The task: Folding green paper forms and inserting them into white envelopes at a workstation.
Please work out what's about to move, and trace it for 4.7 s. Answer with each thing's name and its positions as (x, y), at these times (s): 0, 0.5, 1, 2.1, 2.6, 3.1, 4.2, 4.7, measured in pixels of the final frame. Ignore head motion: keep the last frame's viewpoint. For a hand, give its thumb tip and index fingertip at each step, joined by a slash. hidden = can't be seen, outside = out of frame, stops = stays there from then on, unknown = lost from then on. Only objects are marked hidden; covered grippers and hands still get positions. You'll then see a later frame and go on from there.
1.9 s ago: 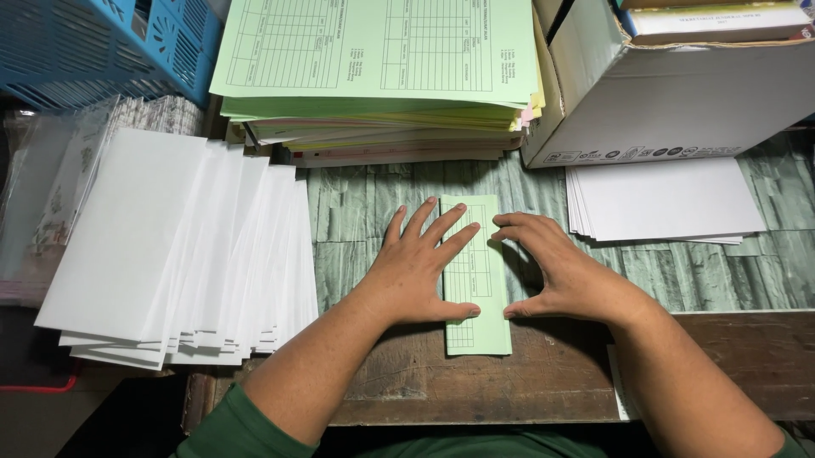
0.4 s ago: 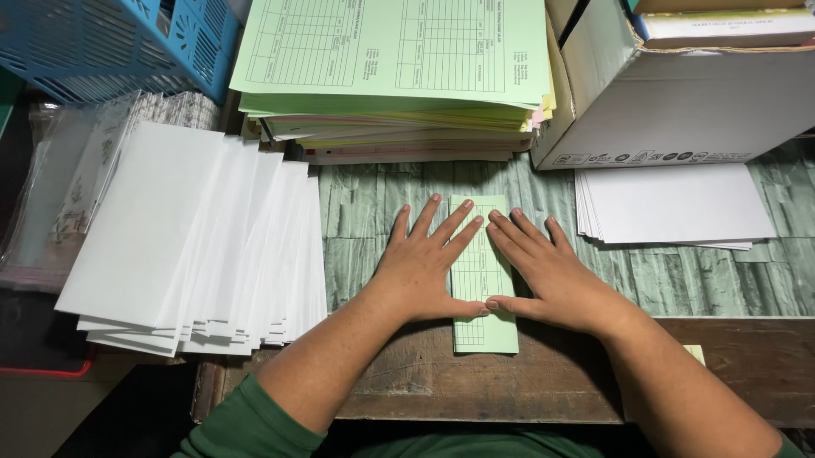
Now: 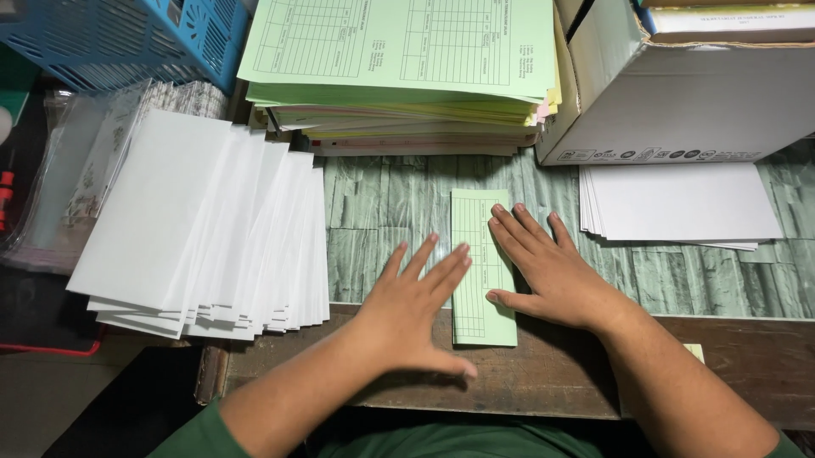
green paper form: (484, 267) (493, 268) (529, 250) (547, 301) (547, 301) (547, 301) (547, 301) (543, 258)
white envelope: (684, 201) (684, 201) (691, 202) (487, 211) (515, 212) (493, 226) (460, 211) (441, 206)
left hand: (482, 381)/(465, 263) (487, 347)/(476, 266) (513, 306)/(510, 237) (481, 240)/(481, 228) (484, 261)/(485, 224) (492, 266)/(424, 172) (453, 256)/(398, 153) (435, 248)/(381, 151)
right hand: (487, 297)/(487, 222) (491, 292)/(488, 224) (654, 254)/(639, 205) (520, 234)/(532, 186) (535, 248)/(579, 175) (513, 264)/(520, 230) (543, 234)/(563, 186) (526, 286)/(544, 191)

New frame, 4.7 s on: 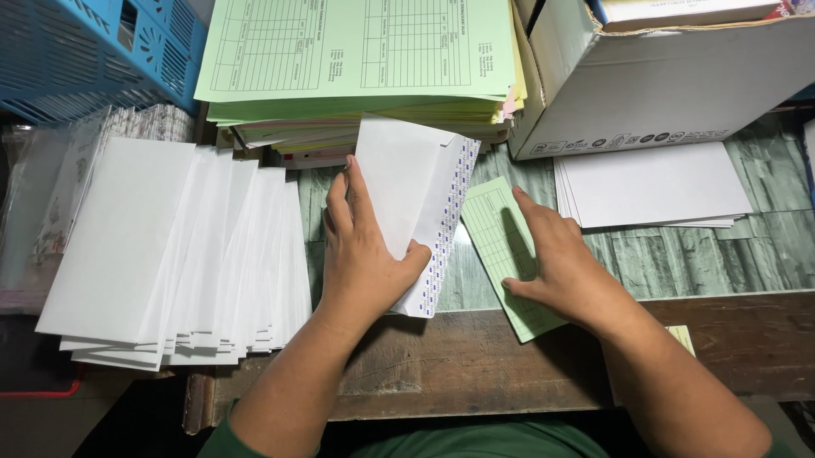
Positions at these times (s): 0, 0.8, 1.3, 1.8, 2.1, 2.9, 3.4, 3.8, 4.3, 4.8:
green paper form: (512, 258) (531, 273) (544, 281) (533, 202) (514, 238) (479, 237) (516, 215) (510, 219) (501, 224) (505, 226)
white envelope: (410, 214) (407, 211) (410, 211) (407, 211) (419, 216) (423, 211) (422, 210) (425, 207) (429, 210) (432, 212)
left hand: (411, 255)/(347, 162) (407, 250)/(343, 161) (409, 248)/(348, 163) (412, 238)/(344, 162) (420, 243)/(354, 164) (441, 259)/(375, 172) (436, 243)/(352, 167) (443, 247)/(353, 168) (453, 257)/(362, 174) (454, 260)/(364, 176)
right hand: (508, 283)/(516, 187) (513, 301)/(537, 193) (525, 305)/(545, 191) (561, 244)/(565, 224) (530, 265)/(539, 254) (490, 254)/(554, 166) (520, 231)/(598, 160) (499, 243)/(525, 182) (489, 258)/(512, 191) (489, 255)/(515, 185)

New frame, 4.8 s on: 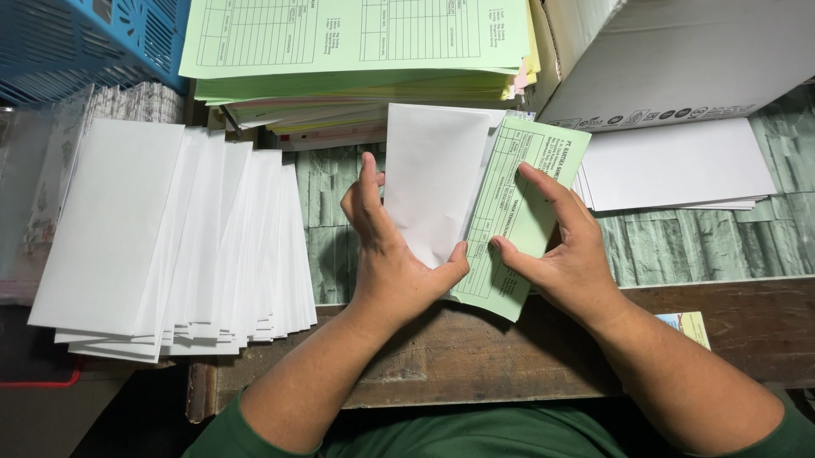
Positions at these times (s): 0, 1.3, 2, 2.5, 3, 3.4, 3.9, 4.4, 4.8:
green paper form: (520, 216) (502, 202) hidden hidden hidden hidden hidden hidden hidden
white envelope: (437, 197) (453, 209) (455, 219) (457, 220) (479, 191) (464, 265) (477, 295) (102, 204) (126, 230)
left hand: (459, 248)/(364, 160) (420, 208)/(408, 162) (449, 230)/(398, 164) (458, 223)/(440, 193) (441, 213)/(445, 214) (360, 206)/(452, 238) (501, 349)/(466, 235) (167, 265)/(55, 184) (147, 247)/(69, 184)
right hand: (496, 242)/(525, 168) (520, 229)/(530, 162) (513, 219)/(531, 166) (489, 253)/(481, 236) (524, 227)/(530, 202) (519, 259)/(532, 253) (492, 289)/(487, 295) (510, 305)/(525, 271) (491, 285)/(486, 246)

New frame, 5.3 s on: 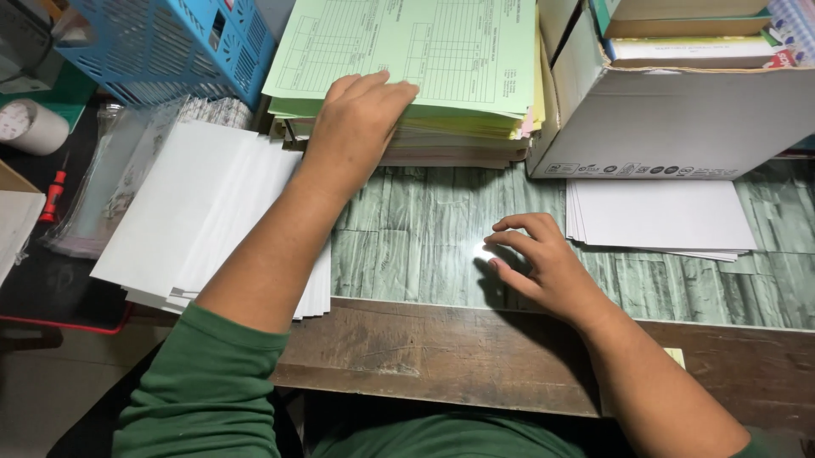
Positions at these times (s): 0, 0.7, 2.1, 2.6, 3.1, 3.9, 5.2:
green paper form: (405, 46) (412, 78) (469, 262) (448, 267) (439, 250) (427, 249) (428, 250)
green paper form: hidden (417, 6) (403, 90) (400, 64) (396, 78) stops
left hand: (389, 110)/(414, 90) (403, 134)/(403, 143) (445, 296)/(449, 245) (477, 140)/(466, 115) (443, 295)/(449, 245) (443, 293)/(445, 237) (458, 297)/(458, 230)
right hand: (492, 264)/(486, 243) (502, 245)/(506, 210) (564, 221)/(564, 219) (539, 247)/(543, 237) (543, 226)/(530, 228) (485, 296)/(473, 277) (479, 302)/(470, 279)

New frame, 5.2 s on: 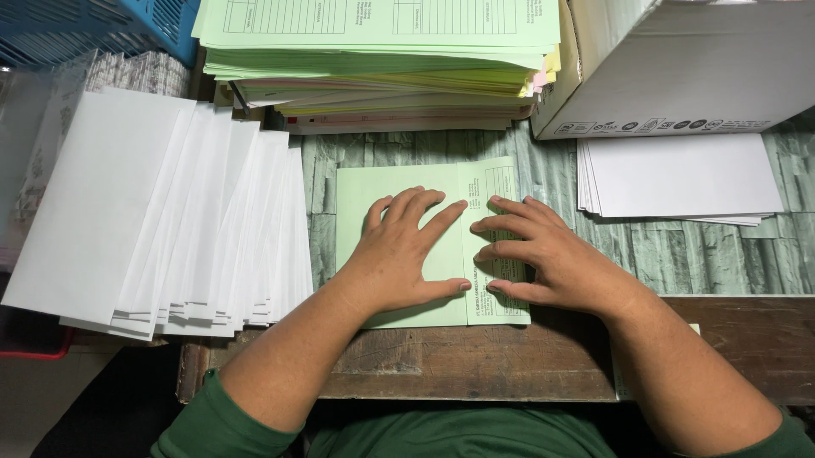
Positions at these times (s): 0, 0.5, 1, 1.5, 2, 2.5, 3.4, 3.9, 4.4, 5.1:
green paper form: (432, 246) (431, 244) (432, 244) (430, 244) (430, 245) (430, 244) (429, 244) (431, 245) (453, 213) (463, 223)
left hand: (464, 287)/(459, 207) (470, 296)/(462, 211) (470, 296)/(463, 210) (474, 301)/(461, 209) (472, 301)/(465, 207) (472, 300)/(464, 206) (471, 301)/(460, 210) (471, 299)/(460, 194) (450, 234)/(396, 133) (461, 264)/(463, 217)
right hand: (488, 290)/(476, 265) (487, 291)/(476, 266) (488, 291)/(477, 266) (491, 258)/(475, 218) (547, 344)/(507, 276) (535, 337)/(514, 290) (552, 373)/(530, 325) (508, 256)/(523, 183) (541, 217)/(535, 200) (530, 254)/(517, 249)

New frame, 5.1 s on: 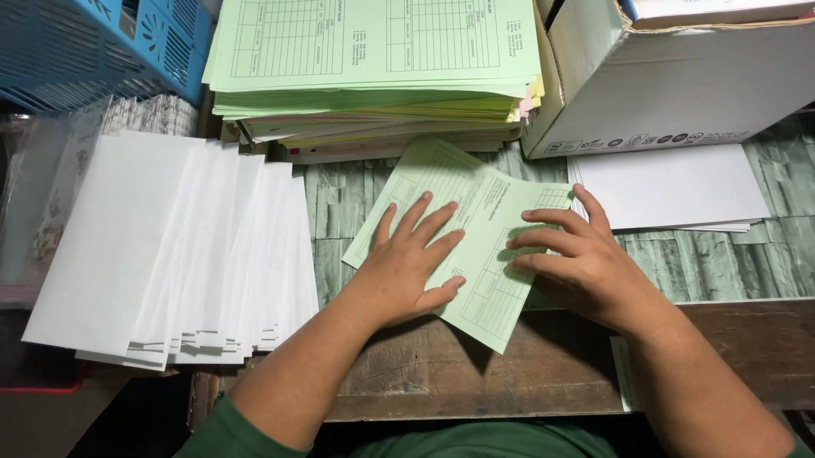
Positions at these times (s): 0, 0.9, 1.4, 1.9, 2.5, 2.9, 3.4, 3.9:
green paper form: (461, 242) (454, 260) (440, 256) (442, 257) (438, 266) stops
left hand: (461, 282)/(461, 236) (439, 288)/(437, 251) (426, 257)/(440, 210) (449, 287)/(447, 224) (444, 310)/(439, 229) (445, 312)/(438, 230) (445, 313)/(438, 229) (448, 314)/(442, 224)
right hand: (527, 269)/(514, 265) (483, 291)/(470, 246) (473, 296)/(475, 224) (476, 299)/(477, 222) (481, 317)/(474, 225) (482, 320)/(475, 225) (471, 282)/(480, 199) outside/(499, 386)

